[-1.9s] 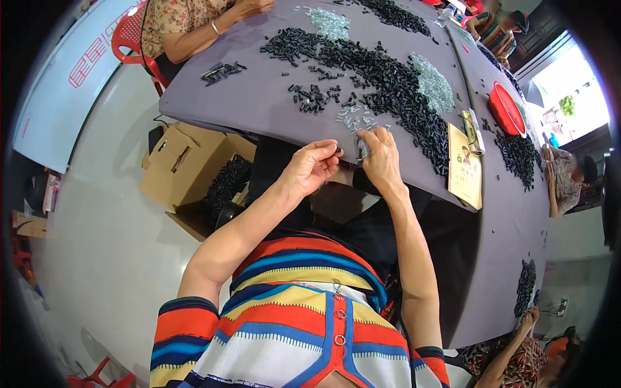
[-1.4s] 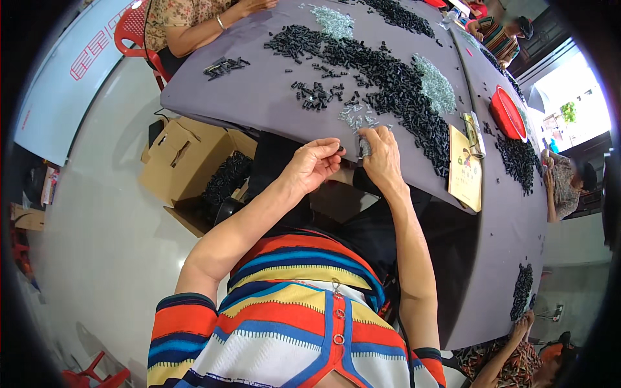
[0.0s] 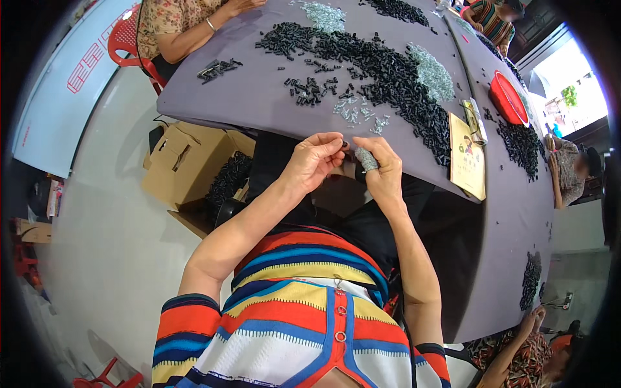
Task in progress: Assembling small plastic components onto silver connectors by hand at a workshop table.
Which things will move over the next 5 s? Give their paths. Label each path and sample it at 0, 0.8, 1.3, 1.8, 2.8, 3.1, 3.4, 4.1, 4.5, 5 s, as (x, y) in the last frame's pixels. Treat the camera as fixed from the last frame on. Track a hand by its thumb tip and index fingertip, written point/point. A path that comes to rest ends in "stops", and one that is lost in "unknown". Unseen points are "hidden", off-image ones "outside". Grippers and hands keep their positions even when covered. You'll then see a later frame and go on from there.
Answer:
small black plastic sleeve: (344, 145) (350, 148) (348, 147) (349, 148) (344, 142) (341, 143) (339, 144) (334, 139) stops
left hand: (337, 140)/(338, 135) (345, 145)/(348, 140) (343, 144)/(345, 140) (343, 144)/(344, 139) (336, 139)/(341, 134) (333, 139)/(338, 135) (331, 141)/(337, 138) (326, 136)/(330, 133) stops
right hand: (368, 161)/(358, 141) (359, 158)/(362, 142) (360, 159)/(358, 149) (361, 161)/(361, 149) (369, 157)/(369, 147) (390, 152)/(389, 141) (396, 145)/(397, 136) (403, 142)/(402, 132) (415, 146)/(412, 133) (434, 136)/(430, 120)

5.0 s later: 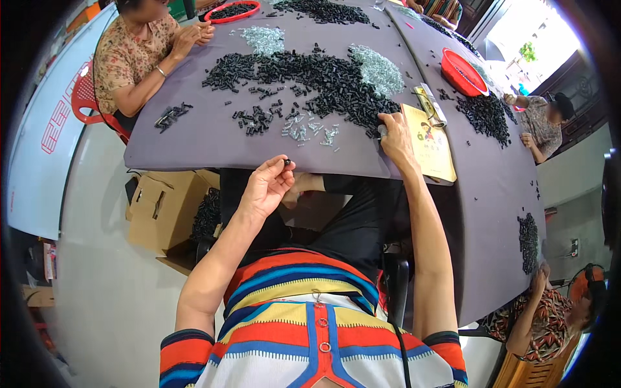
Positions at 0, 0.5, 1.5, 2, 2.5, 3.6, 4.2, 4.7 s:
small black plastic sleeve: (286, 162) (287, 164) (289, 165) (290, 166) (290, 165) (291, 166) (298, 165) (305, 168)
small black plastic cap: hidden hidden hidden hidden hidden hidden (344, 140) (322, 161)
left hand: (278, 161)/(283, 157) (280, 161)/(284, 158) (280, 164)/(285, 159) (280, 166)/(285, 162) (279, 165)/(284, 160) (282, 166)/(287, 161) (288, 164)/(294, 158) (294, 165)/(298, 159)
right hand: (390, 131)/(382, 117) (438, 217)/(414, 213) (493, 351)/(485, 352) (475, 366)/(531, 274) (502, 286)/(485, 210) (388, 130)/(378, 117) (344, 148)/(348, 140) (325, 171)/(318, 149)

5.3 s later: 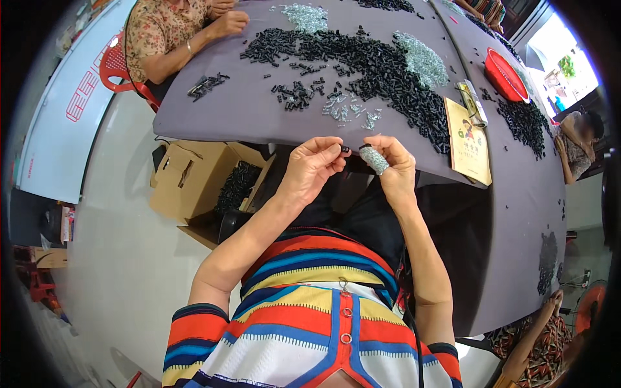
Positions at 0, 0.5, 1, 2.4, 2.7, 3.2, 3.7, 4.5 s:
small black plastic sleeve: (345, 149) (343, 149) (345, 151) (332, 149) (333, 149) stops
small black plastic cap: (365, 146) (351, 151) (352, 152) (391, 121) stops
left hand: (335, 145)/(339, 140) (334, 146)/(338, 141) (338, 147)/(340, 141) (325, 144)/(326, 143) (326, 145)/(327, 144) (326, 146)/(328, 145) stops
right hand: (366, 152)/(365, 140) (355, 158)/(355, 149) (356, 160)/(355, 150) (421, 135)/(422, 127) (418, 138)/(415, 126) (415, 133)/(411, 124) stops

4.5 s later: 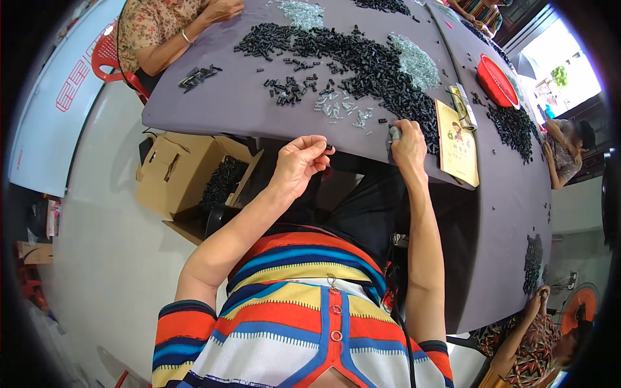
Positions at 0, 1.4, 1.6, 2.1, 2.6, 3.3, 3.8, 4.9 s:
small black plastic sleeve: (329, 147) (342, 152) (342, 152) (343, 153) (341, 150) (344, 153) (344, 162) hidden
left hand: (320, 141)/(323, 140) (335, 151)/(338, 144) (336, 153)/(338, 146) (338, 155)/(340, 147) (336, 153)/(337, 145) (337, 154)/(340, 147) (339, 155)/(338, 141) (340, 162)/(341, 154)
right hand: (402, 136)/(398, 125) (350, 162)/(349, 159) (352, 163)/(349, 159) (353, 165)/(349, 160) (351, 162)/(348, 157) (351, 163)/(348, 157) (341, 174)/(347, 151) (337, 178)/(341, 163)

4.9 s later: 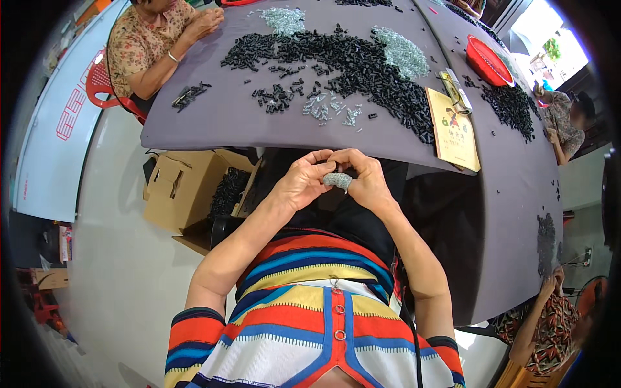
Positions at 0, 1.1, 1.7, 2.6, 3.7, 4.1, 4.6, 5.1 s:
small black plastic cap: (373, 115) (373, 115) (373, 115) (373, 115) (333, 147) (325, 153) hidden hidden
left hand: (332, 162)/(333, 154) (295, 133)/(294, 132) (227, 154)/(228, 153) (353, 123)/(350, 120) (315, 141)/(317, 135) (315, 146)/(314, 144) (316, 148)/(316, 149) (316, 152)/(314, 153)
right hand: (330, 178)/(333, 163) (372, 133)/(374, 129) (375, 135)/(375, 128) (392, 131)/(391, 121) (338, 154)/(338, 142) (337, 161)/(333, 149) (340, 165)/(334, 154) (333, 167)/(329, 159)

